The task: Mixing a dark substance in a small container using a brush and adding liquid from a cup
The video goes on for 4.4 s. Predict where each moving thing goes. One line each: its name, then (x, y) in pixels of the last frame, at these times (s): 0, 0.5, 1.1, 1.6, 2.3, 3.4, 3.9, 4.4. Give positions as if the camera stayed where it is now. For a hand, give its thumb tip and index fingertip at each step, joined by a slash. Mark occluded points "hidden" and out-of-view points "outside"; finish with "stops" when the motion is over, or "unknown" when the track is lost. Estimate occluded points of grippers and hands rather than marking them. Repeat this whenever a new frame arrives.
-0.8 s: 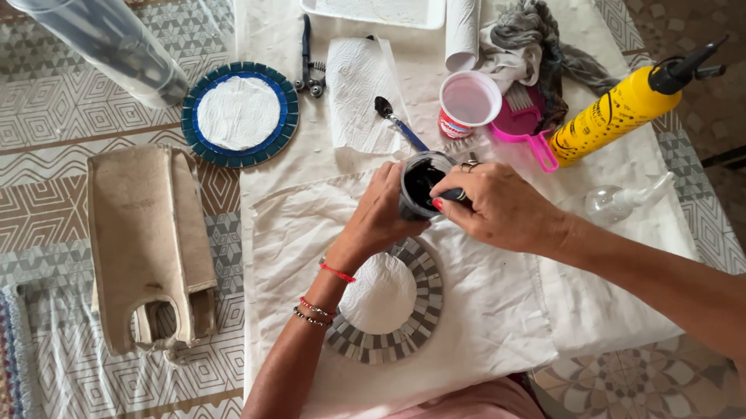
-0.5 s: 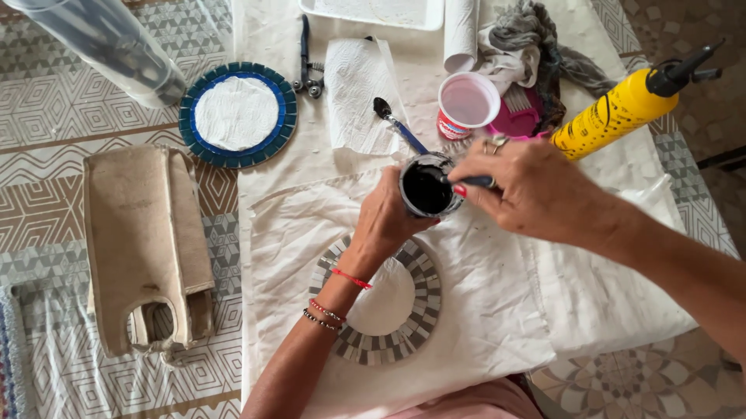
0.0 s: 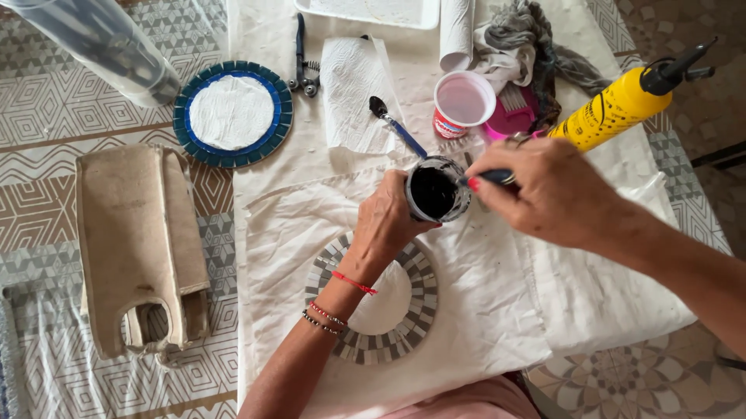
small plastic cup of black mixture: (436, 191) (437, 191) (435, 196) (434, 206) (426, 199) (424, 186) stops
large spoon with dark handle: (472, 179) (469, 183) (448, 207) (453, 212) (440, 202) (457, 194) (479, 201) (492, 206)
left hand: (438, 225)/(406, 185) (438, 227)/(406, 184) (433, 229)/(414, 182) (422, 228)/(420, 184) (425, 224)/(419, 174) (436, 222)/(401, 182) stops
right hand: (475, 185)/(468, 175) (471, 191)/(467, 184) (449, 214)/(445, 208) (449, 218)/(453, 214) (439, 209)/(435, 204) (473, 189)/(464, 191) (520, 211)/(512, 204) (533, 234)/(529, 219)

